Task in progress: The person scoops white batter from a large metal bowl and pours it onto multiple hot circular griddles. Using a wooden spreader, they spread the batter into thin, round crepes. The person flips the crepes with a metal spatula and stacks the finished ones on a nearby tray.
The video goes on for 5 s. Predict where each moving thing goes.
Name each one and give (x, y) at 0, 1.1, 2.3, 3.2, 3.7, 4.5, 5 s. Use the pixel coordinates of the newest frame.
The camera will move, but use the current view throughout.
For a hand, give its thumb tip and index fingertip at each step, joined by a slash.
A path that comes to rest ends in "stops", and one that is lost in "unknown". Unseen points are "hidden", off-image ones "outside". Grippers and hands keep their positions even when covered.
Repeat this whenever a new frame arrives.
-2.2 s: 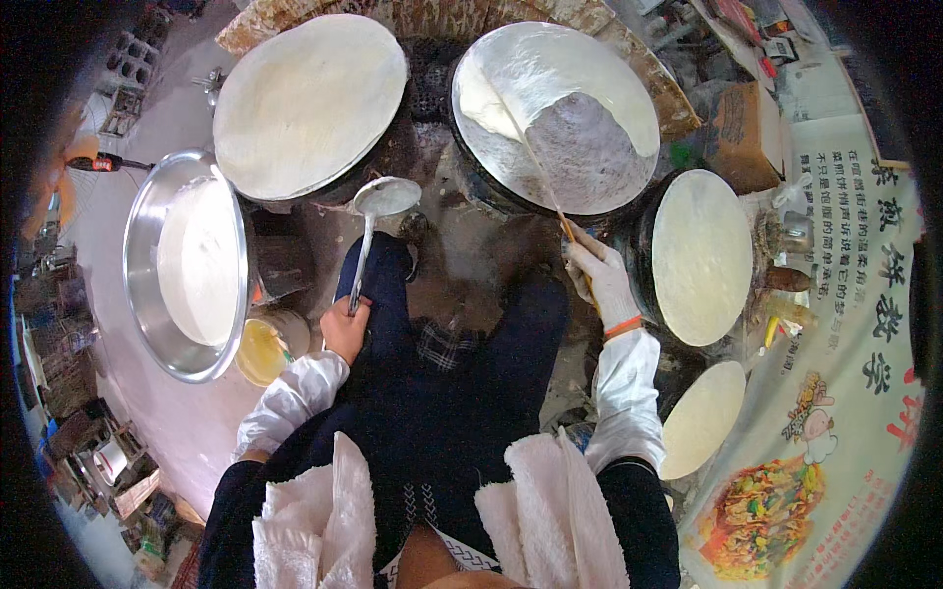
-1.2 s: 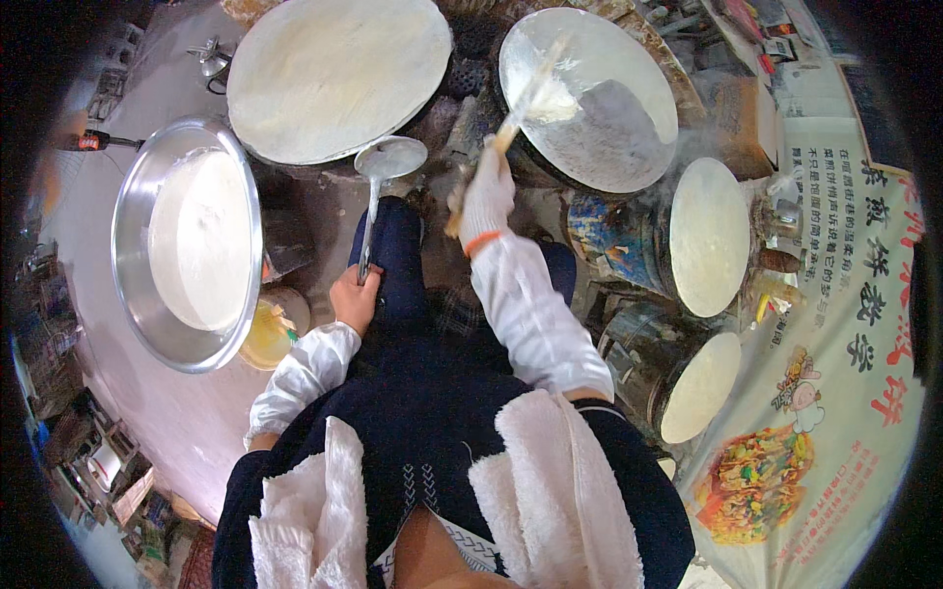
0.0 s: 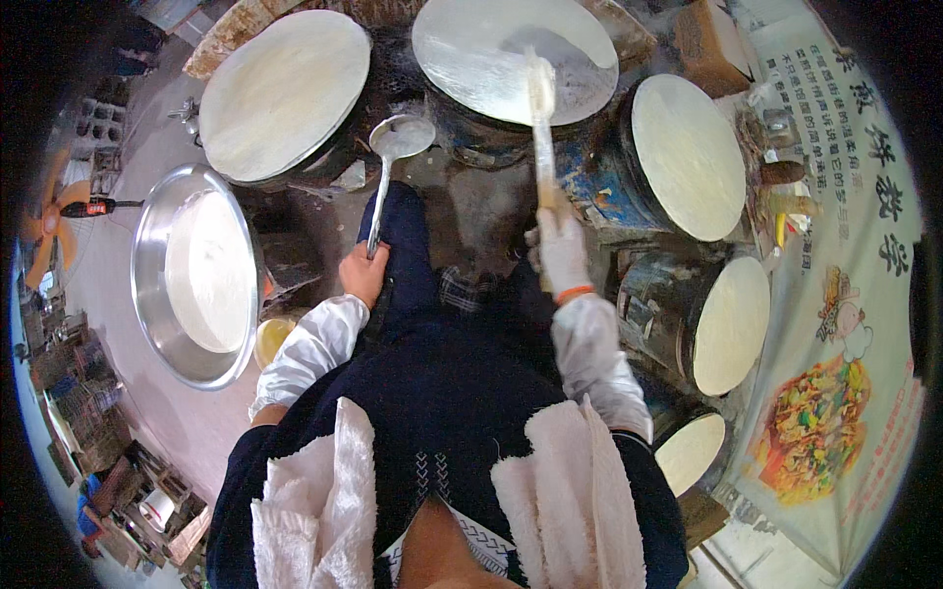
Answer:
metal ladle: (385, 177) (397, 175) (390, 173) (418, 84) (463, 65) (414, 46) (321, 272)
long flat wooden spreader: (544, 155) (605, 95) (549, 93) (594, 92) (563, 116) (496, 110) (452, 129)
left hand: (383, 246)/(378, 251) (392, 240)/(382, 252) (383, 246)/(379, 247) (413, 103)/(424, 104) (472, 80)/(472, 95) (402, 55)/(437, 57) (319, 304)/(340, 293)
right hand: (543, 213)/(546, 194) (608, 145)/(616, 126) (536, 128)/(550, 115) (574, 120)/(586, 101) (555, 150)/(563, 134) (518, 159)/(524, 128) (468, 210)/(472, 183)

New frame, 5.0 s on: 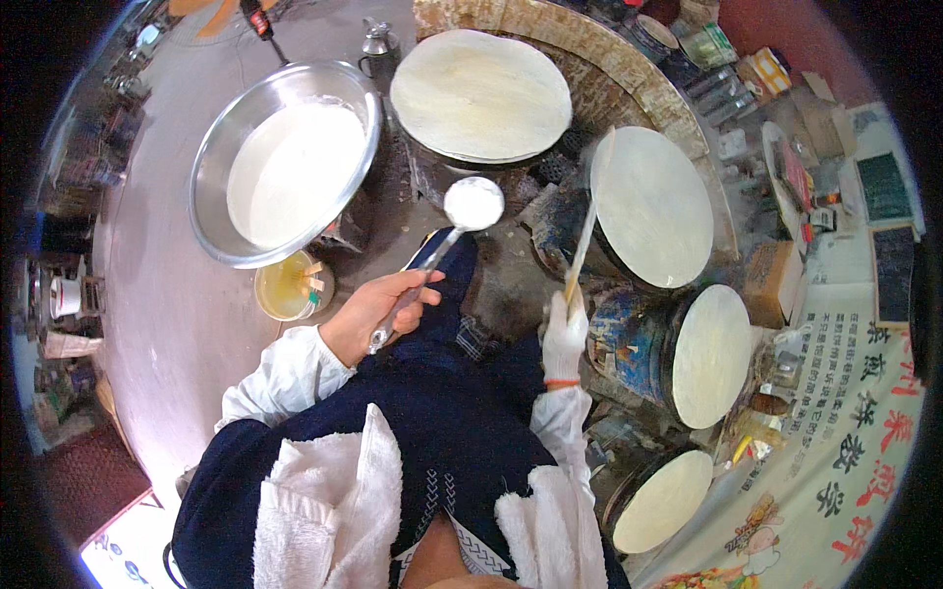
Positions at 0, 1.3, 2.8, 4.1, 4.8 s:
metal ladle: (439, 252) (379, 197) (474, 431) (455, 303) (253, 242)
long flat wooden spreader: (586, 233) (774, 203) hidden (606, 324) (410, 214)
thin round cooked crepe: (480, 96) (654, 110) (232, 503) hidden hidden
left hand: (419, 273)/(437, 279) (358, 228)/(379, 231) (459, 401)/(461, 408) (448, 334)/(464, 328) (254, 273)/(266, 272)
right hand: (556, 295)/(568, 278) (696, 197)/(695, 197) (204, 467)/(210, 461) (579, 387)/(606, 353) (433, 275)/(436, 236)

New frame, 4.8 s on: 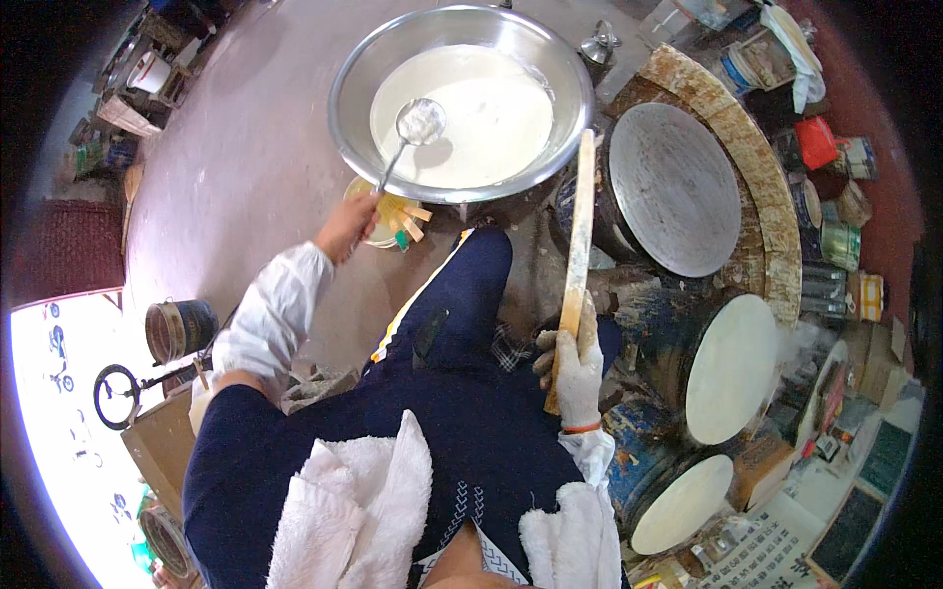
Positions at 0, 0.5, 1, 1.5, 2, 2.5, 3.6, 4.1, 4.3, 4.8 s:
metal ladle: (392, 163) (396, 149) (412, 169) (433, 188) (435, 32) (436, 121) (723, 125) (612, 130) (497, 155) (469, 197)
long flat wooden spreader: (578, 265) (537, 205) (513, 179) (468, 191) (516, 81) (571, 151) (688, 258) (696, 206) (720, 265) (700, 220)
left hand: (375, 195)/(386, 201) (377, 162)/(372, 164) (392, 168)/(388, 180) (426, 200)/(432, 209) (431, 77)/(453, 75) (417, 136)/(437, 143) (695, 150)/(704, 121) (609, 175)/(598, 181) (500, 215)/(505, 214) (467, 260)/(472, 243)
right hand: (565, 335)/(585, 300) (553, 251)/(554, 224) (530, 190)/(517, 184) (471, 191)/(465, 189) (495, 151)/(522, 89) (553, 215)/(584, 183) (665, 276)/(674, 269) (685, 216)/(690, 209) (689, 287)/(705, 281) (677, 241)/(685, 237)

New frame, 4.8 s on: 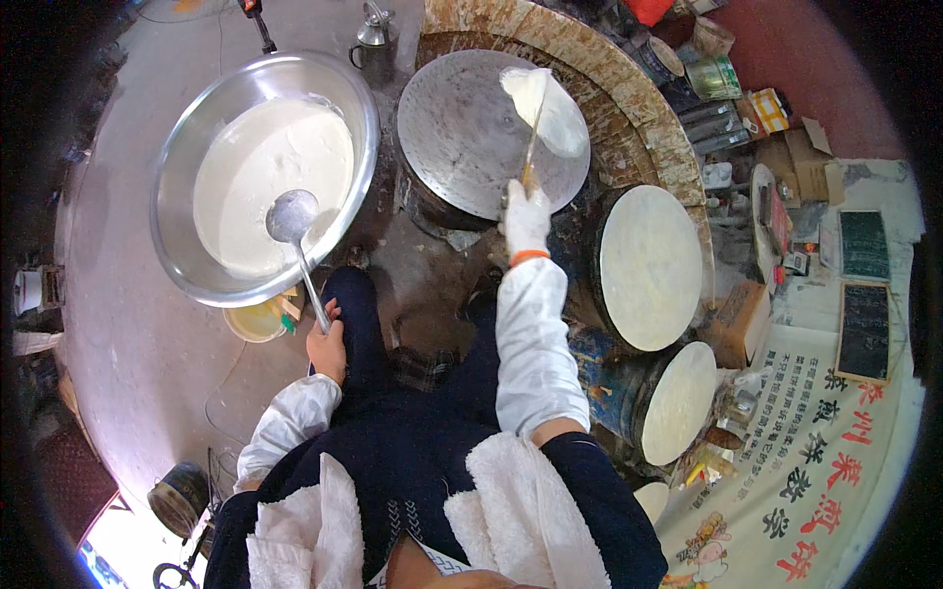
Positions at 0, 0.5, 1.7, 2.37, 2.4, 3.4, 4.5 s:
long flat wooden spreader: (532, 150) (513, 125) (503, 131) (467, 144) (464, 153) (484, 224) (471, 239)
right hand: (518, 186)/(527, 175) (503, 157)/(510, 150) (526, 168)/(524, 154) (508, 180)/(500, 162) (510, 198)/(502, 178) (446, 259)/(452, 246) (465, 292)/(461, 283)

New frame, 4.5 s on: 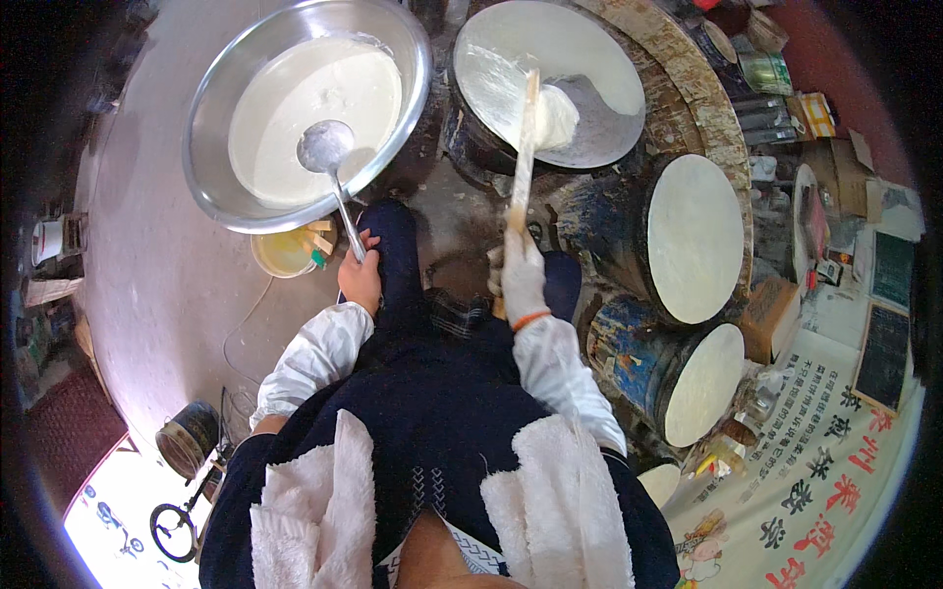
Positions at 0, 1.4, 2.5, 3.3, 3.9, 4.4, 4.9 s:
metal ladle: (339, 191) (353, 189) (352, 187) (467, 99) (497, 106) (428, 106) (435, 168)
long flat wooden spreader: (522, 180) (596, 171) (635, 157) (574, 136) (568, 148) (598, 135) (581, 181)
left hand: (371, 251)/(367, 235) (382, 252)/(377, 234) (381, 252)/(375, 233) (472, 113)/(478, 119) (484, 105)/(508, 112) (418, 113)/(451, 115) (406, 190)/(438, 185)
right hand: (511, 232)/(506, 224) (599, 226)/(598, 209) (619, 183)/(624, 173) (585, 188)/(586, 169) (565, 181)/(571, 160) (578, 166)/(603, 141) (570, 219)/(588, 195)

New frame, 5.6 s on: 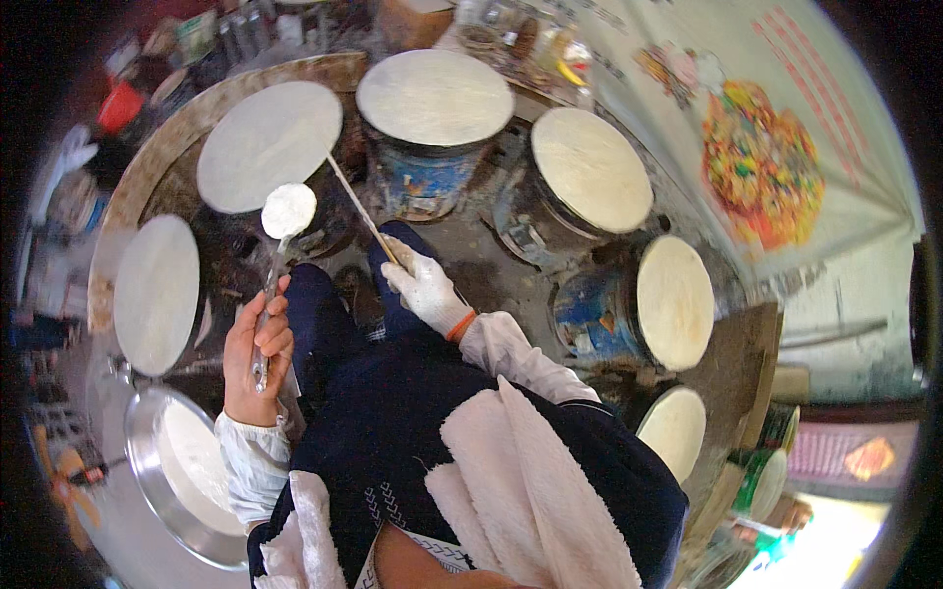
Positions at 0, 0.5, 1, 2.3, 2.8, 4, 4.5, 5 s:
metal ladle: (276, 272) (404, 232) (532, 216) (589, 214) (592, 216) (600, 219) stops
long flat wooden spreader: (368, 224) (518, 236) (662, 317) (673, 306) (637, 307) (681, 305) stops
left hand: (259, 295)/(285, 280) (376, 242)/(406, 246) (507, 213)/(525, 230) (573, 211)/(584, 227) (584, 216)/(593, 231) (591, 217)/(600, 231) unknown
right hand: (385, 269)/(382, 243) (501, 301)/(511, 283) (640, 337)/(651, 339) (656, 323)/(671, 321) (646, 361)/(640, 340) (666, 330)/(673, 328) (662, 330)/(672, 327) (661, 337)/(668, 336)

